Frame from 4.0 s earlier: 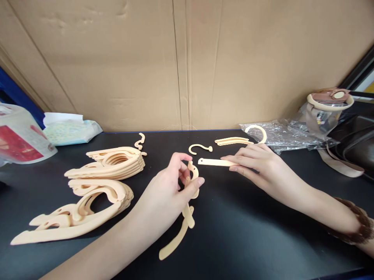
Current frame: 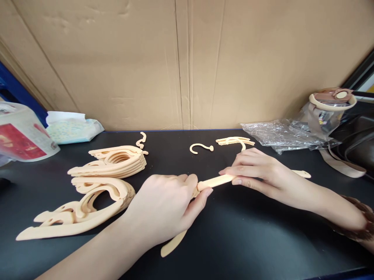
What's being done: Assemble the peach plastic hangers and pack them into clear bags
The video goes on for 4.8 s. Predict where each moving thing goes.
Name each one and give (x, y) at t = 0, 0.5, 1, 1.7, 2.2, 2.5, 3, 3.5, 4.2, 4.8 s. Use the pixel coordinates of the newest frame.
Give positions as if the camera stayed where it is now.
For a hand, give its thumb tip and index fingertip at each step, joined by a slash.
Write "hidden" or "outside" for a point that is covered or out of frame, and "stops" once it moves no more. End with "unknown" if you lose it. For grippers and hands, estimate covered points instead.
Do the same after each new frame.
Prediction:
peach folding hanger body with hook: (235, 174) (249, 152) (247, 157) (248, 166) (250, 173) (247, 168) (239, 168) (221, 164) (191, 164) (189, 161)
peach notched hanger end piece: (195, 192) (182, 147) (215, 166) (215, 172) (215, 177) (216, 180) (194, 186) (184, 192) hidden hidden
peach notched hanger end piece: (178, 239) (178, 239) (178, 239) (178, 239) (178, 239) (178, 239) (178, 239) (178, 239) (215, 203) (231, 177)
left hand: (203, 186)/(187, 199) (183, 161)/(196, 164) (209, 187)/(214, 169) (194, 188)/(222, 177) (193, 185)/(226, 164) (200, 185)/(222, 162) (200, 186)/(203, 175) (193, 157)/(194, 165) (179, 160)/(181, 161) (175, 172)/(188, 157)
right hand: (234, 182)/(221, 177) (244, 160)/(239, 152) (239, 167)/(240, 130) (248, 154)/(238, 147) (247, 164)/(241, 174) (243, 158)/(240, 167) (246, 153)/(240, 150) (239, 157)/(233, 155) (227, 189)/(219, 180) (236, 154)/(235, 161)

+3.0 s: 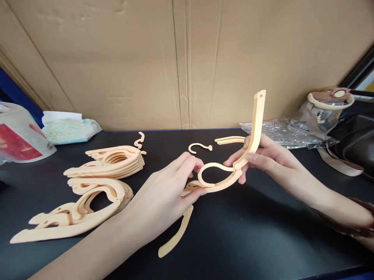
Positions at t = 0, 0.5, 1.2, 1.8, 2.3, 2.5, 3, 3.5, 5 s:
peach folding hanger body with hook: (237, 168) (219, 164) (189, 165) (187, 161) (191, 167) (191, 168) (192, 174) (195, 180) (194, 181)
peach notched hanger end piece: (192, 186) (182, 192) hidden hidden hidden hidden hidden hidden (168, 158)
peach notched hanger end piece: (182, 230) (182, 230) (214, 203) (229, 177) (244, 153) (244, 153) (247, 156) (249, 160) (262, 159)
left hand: (198, 186)/(201, 175) (190, 157)/(192, 165) (177, 160)/(179, 161) (173, 172)/(186, 157) (181, 171)/(192, 161) (181, 171)/(192, 161) (180, 171)/(190, 159) (181, 170)/(188, 161) (240, 170)/(234, 171)
right hand: (244, 153)/(238, 150) (237, 157)/(231, 155) (225, 189)/(217, 180) (234, 154)/(234, 161) (242, 145)/(241, 153) (243, 146)/(234, 153) (237, 162)/(229, 149) (237, 167)/(229, 156) (241, 167)/(257, 168)

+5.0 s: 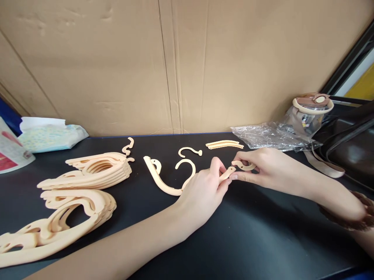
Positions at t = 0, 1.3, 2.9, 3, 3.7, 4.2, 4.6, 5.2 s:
peach folding hanger body with hook: (182, 190) (183, 188) (185, 186) (184, 186) (184, 186) (183, 187) (181, 189) (205, 173)
peach notched hanger end piece: (156, 166) (151, 167) (156, 163) (156, 163) (155, 163) (151, 167) (151, 192) hidden
peach notched hanger end piece: (248, 166) (267, 156) (255, 151) (256, 151) (256, 150) (245, 137) (216, 133) (231, 148)
left hand: (229, 176)/(223, 178) (231, 181)/(221, 186) (234, 176)/(228, 177) (234, 176)/(228, 176) (234, 177)/(229, 175) (225, 168)/(224, 169) (221, 164)/(229, 147) (188, 180)/(200, 164)

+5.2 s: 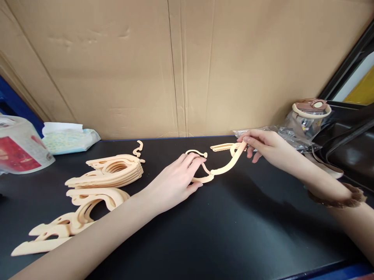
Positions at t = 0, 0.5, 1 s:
peach folding hanger body with hook: (212, 173) (223, 187) (225, 177)
left hand: (196, 179)/(207, 164) (201, 187)/(223, 168) (212, 188)/(219, 161)
right hand: (240, 137)/(237, 142) (225, 156)/(227, 129) (220, 187)/(222, 191)

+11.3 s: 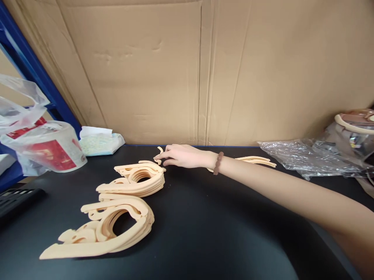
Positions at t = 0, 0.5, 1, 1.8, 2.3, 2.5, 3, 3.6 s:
peach notched hanger end piece: (161, 152) (170, 152) (211, 199) (227, 206) (224, 208) (224, 209) (229, 196) (230, 200)
peach notched hanger end piece: (158, 161) (167, 159) (217, 224) (226, 210) (226, 214) (226, 214) (222, 205) (223, 209)
peach plastic hanger hook: hidden hidden (217, 165) (230, 184) stops
curved peach hanger arm: (256, 162) (256, 162) (256, 162) (256, 161) (254, 165) (253, 176) stops
right hand: (164, 164)/(155, 163) (171, 167)/(175, 167) (225, 203)/(224, 193) (262, 163)/(253, 159) (258, 168)/(254, 170) (255, 176)/(246, 178) (258, 175)/(252, 175) (256, 168)/(253, 167)

